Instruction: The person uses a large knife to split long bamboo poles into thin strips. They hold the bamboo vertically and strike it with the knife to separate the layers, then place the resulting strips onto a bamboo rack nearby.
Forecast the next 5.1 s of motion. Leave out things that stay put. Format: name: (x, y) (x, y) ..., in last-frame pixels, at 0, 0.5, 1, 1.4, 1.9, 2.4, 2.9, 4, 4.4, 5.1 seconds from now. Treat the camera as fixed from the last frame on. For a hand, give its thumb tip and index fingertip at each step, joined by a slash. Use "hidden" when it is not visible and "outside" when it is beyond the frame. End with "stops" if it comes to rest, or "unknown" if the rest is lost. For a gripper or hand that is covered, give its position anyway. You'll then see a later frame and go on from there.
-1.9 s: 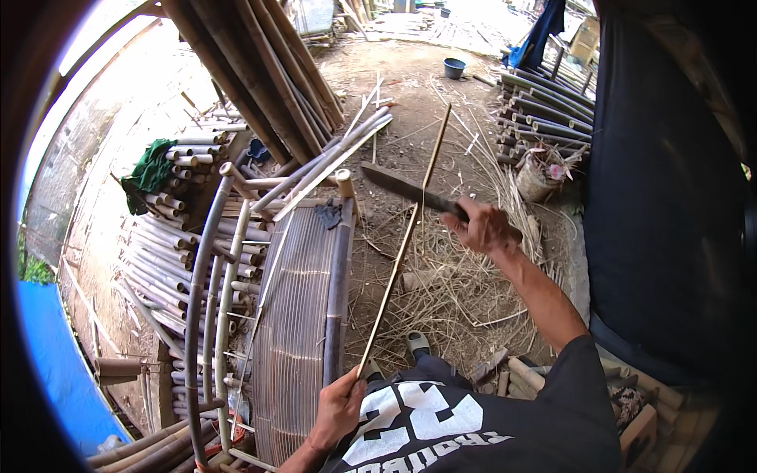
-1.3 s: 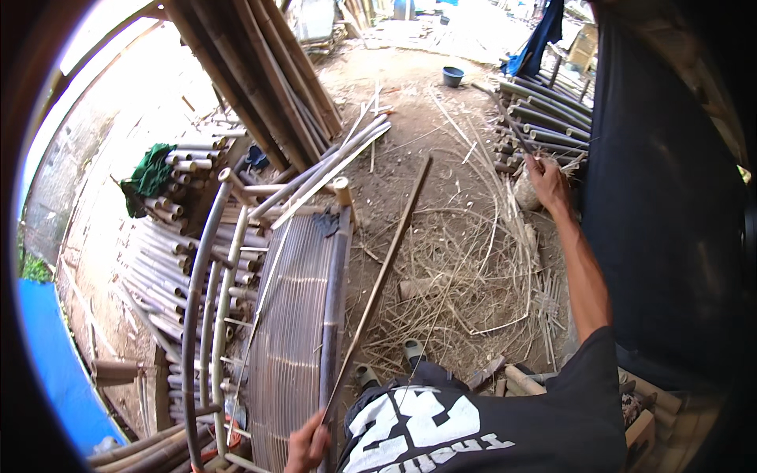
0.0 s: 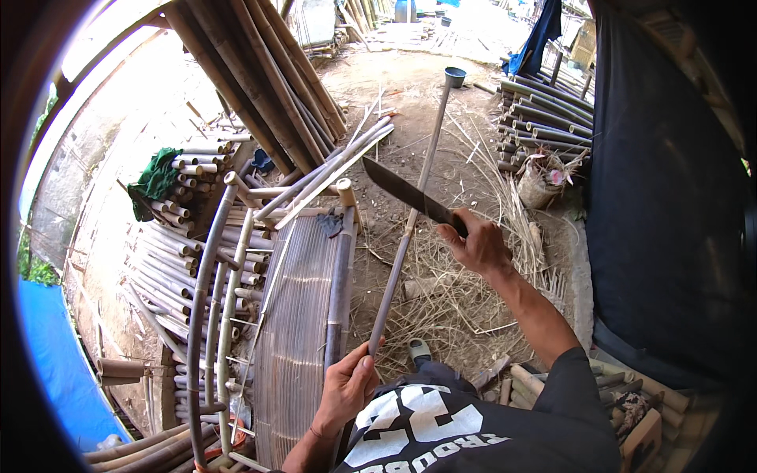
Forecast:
large machete knife: (428, 206) (461, 171) (528, 148) (397, 255) (417, 238) (486, 165) (412, 260) (564, 156) (432, 237) (456, 169)
long thin bamboo strip: (396, 266) (403, 287) (370, 291) (396, 253) (414, 267) (421, 300) (392, 271) (414, 299) (313, 161) (392, 246)
left hand: (371, 359)/(382, 342) (354, 400)/(367, 388) (331, 404)/(352, 395) (369, 318)/(383, 301) (380, 350)/(389, 332) (350, 415)/(364, 400) (370, 334)/(381, 327) (340, 419)/(348, 414) (333, 191)/(315, 162) (347, 336)/(327, 308)
right hand: (440, 230)/(457, 228) (478, 191)/(491, 191) (521, 148)/(523, 165) (408, 273)/(429, 260) (436, 256)/(454, 246) (501, 181)/(513, 182) (421, 276)/(438, 268) (561, 159)/(555, 181) (420, 256)/(417, 261) (433, 180)/(435, 189)

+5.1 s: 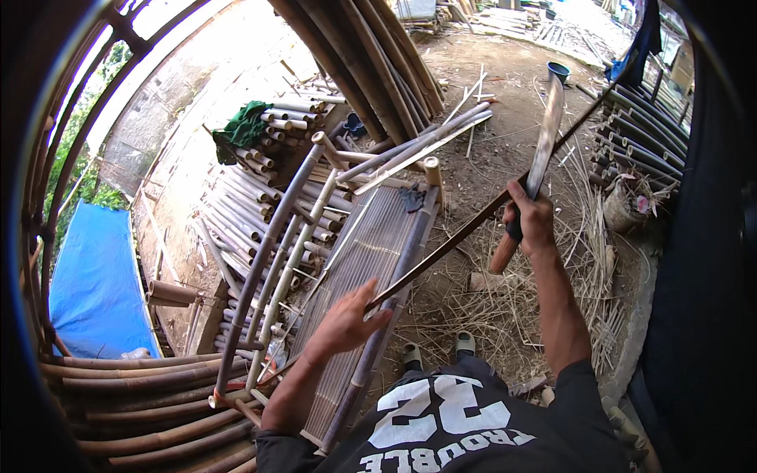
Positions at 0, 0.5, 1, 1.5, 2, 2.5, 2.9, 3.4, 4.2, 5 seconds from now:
large machete knife: (536, 175) (448, 266) (499, 202) (521, 212) (447, 269) (474, 231) (487, 219) (568, 150) (487, 214) (470, 221)
long thin bamboo strip: (455, 240) (442, 237) (470, 227) (494, 234) (447, 231) (455, 244) (470, 235) (491, 238) (470, 244) (443, 234)
left hand: (389, 316)/(378, 284) (423, 288)/(429, 280) (411, 337)/(417, 326) (382, 369)/(384, 365) (419, 296)/(429, 280) (417, 319)/(430, 301) (404, 345)/(421, 330) (359, 397)/(374, 390) (395, 346)/(421, 334) (386, 341)/(406, 340)
right hand: (511, 182)/(512, 191) (452, 284)/(477, 277) (506, 221)/(521, 236) (529, 231)/(545, 219) (454, 293)/(479, 285) (480, 254)/(498, 262) (496, 247)/(517, 237) (580, 174)/(585, 192) (484, 243)/(505, 246) (488, 248)/(505, 248)

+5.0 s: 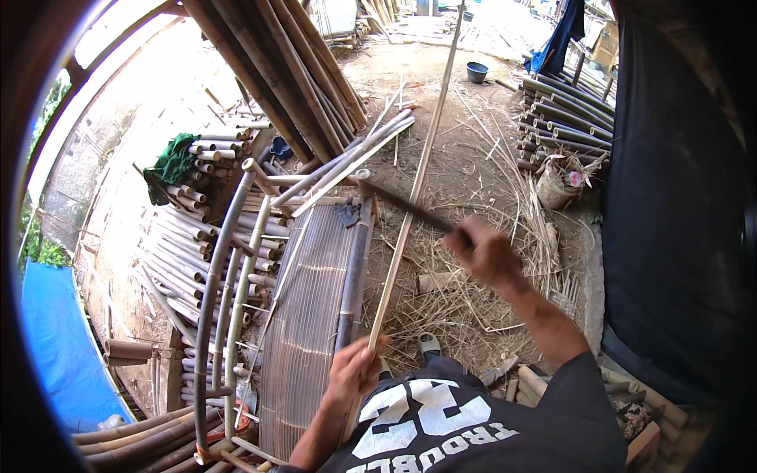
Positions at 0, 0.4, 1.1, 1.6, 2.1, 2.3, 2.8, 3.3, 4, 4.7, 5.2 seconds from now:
large machete knife: (428, 218) (405, 258) (481, 166) (491, 156) (452, 212) (415, 213) (426, 241) (414, 229) (423, 241) (424, 278) (489, 186)
long thin bamboo strip: (403, 234) (408, 237) (438, 236) (433, 220) (430, 245) (398, 243) (406, 265) (401, 262) (405, 260) (425, 255) (456, 242)
left hand: (369, 351)/(387, 346) (386, 324)/(395, 338) (354, 423)/(357, 433) (348, 420)/(352, 430) (377, 368)/(390, 349) (391, 293)/(405, 280) (396, 304)/(410, 290) (385, 334)/(391, 324) (385, 336)/(386, 322) (381, 369)/(382, 353) (370, 396)/(372, 385)
right hand: (452, 240)/(465, 238) (419, 278)/(443, 268) (496, 189)/(508, 200) (500, 169)/(489, 184) (426, 238)/(420, 248) (427, 244)/(426, 248) (411, 260)/(420, 260) (422, 251)/(441, 253) (425, 267)/(445, 270) (445, 271)/(460, 270) (495, 205)/(510, 213)

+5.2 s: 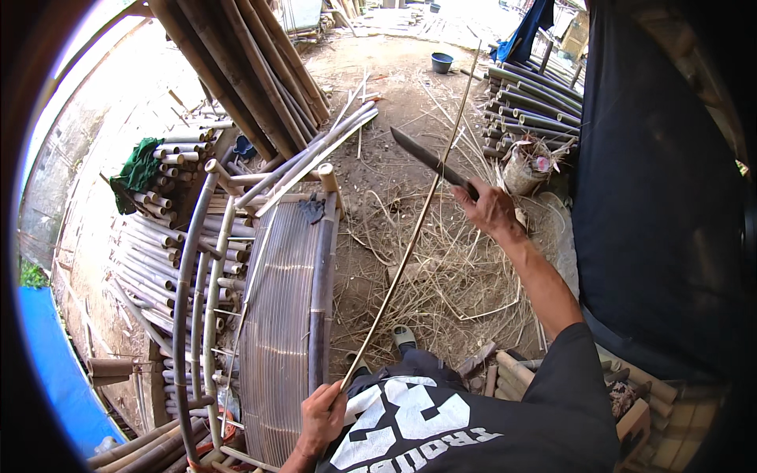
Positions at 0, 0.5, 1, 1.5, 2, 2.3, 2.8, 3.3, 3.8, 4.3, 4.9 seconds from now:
large machete knife: (447, 173) (448, 174) (492, 148) (547, 116) (495, 129) (381, 269) (403, 230) (444, 173) (508, 151) (415, 176) (403, 203)
long thin bamboo strip: (415, 233) (400, 239) (406, 248) (422, 256) (391, 245) (391, 223) (398, 238) (411, 249) (437, 266) (397, 228) (383, 245)
left hand: (343, 396)/(344, 385) (320, 402)/(320, 407) (291, 420)/(288, 433) (287, 425)/(285, 434) (346, 350)/(349, 347) (373, 292)/(375, 276) (373, 331)/(373, 308) (368, 367)/(368, 346) (344, 418)/(348, 413) (383, 255)/(391, 234) (372, 292)/(373, 268)
right hand: (454, 192)/(471, 200) (451, 187)/(474, 190) (491, 157)/(512, 163) (547, 126)/(562, 133) (504, 156)/(512, 175) (396, 273)/(417, 262) (415, 255)/(427, 249) (448, 205)/(457, 209) (495, 154)/(484, 166) (408, 203)/(418, 210) (409, 240)/(424, 232)

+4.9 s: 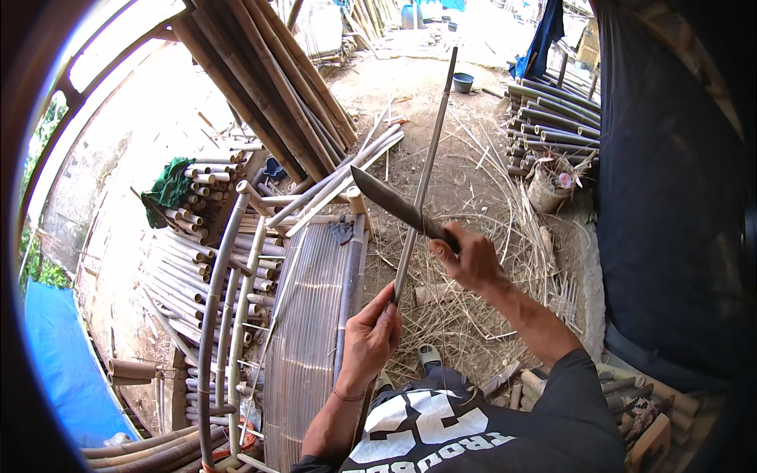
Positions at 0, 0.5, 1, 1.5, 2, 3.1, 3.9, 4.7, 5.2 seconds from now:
large machete knife: (423, 223) (475, 167) (446, 233) (501, 145) (464, 223) (400, 288) (449, 192) (443, 233) (438, 233)
long thin bamboo strip: (405, 263) (426, 275) (424, 278) (436, 291) (408, 285) (387, 294) (413, 282) stops
left hand: (393, 305)/(395, 284) (380, 382)/(385, 360) (374, 396)/(378, 375) (362, 418)/(370, 403) (378, 355)/(403, 356) (380, 344)/(394, 353) (374, 382)/(385, 396) (403, 333)/(415, 329) (398, 351)/(404, 341)
right hand: (428, 258)/(444, 251) (483, 197)/(488, 204) (465, 228)/(474, 221) (513, 165)/(520, 176) (455, 236)/(446, 235) (410, 289)/(429, 276) (452, 214)/(467, 220) (426, 228)/(433, 239) (445, 244)/(465, 245)

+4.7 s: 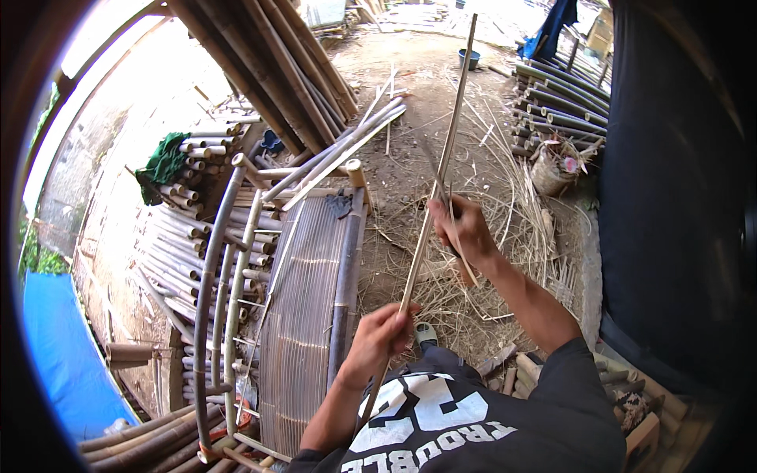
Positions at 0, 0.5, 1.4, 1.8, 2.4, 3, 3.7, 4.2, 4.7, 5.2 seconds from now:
large machete knife: (450, 213) (443, 212) (515, 149) (410, 268) (508, 166) (418, 228) (499, 130) (482, 158) (520, 129) (433, 215)
long thin bamboo strip: (415, 266) (416, 267) (415, 267) (409, 260) (442, 277) (405, 263) (410, 294) (426, 304) (437, 296) (417, 288)
left hand: (404, 319)/(416, 314) (398, 337)/(404, 326) (341, 397)/(346, 411) (370, 355)/(374, 383) (359, 403)/(360, 418) (392, 302)/(404, 295) (381, 372)/(390, 363) (400, 373)/(406, 364) (405, 372)/(412, 369) (413, 336)/(419, 333)
right hand: (432, 208)/(438, 219) (451, 224)/(471, 226) (518, 167)/(527, 174) (428, 267)/(447, 253) (492, 173)/(483, 186) (430, 228)/(449, 221) (500, 162)/(507, 171) (489, 181)/(500, 187) (522, 151)/(519, 168) (449, 234)/(456, 232)

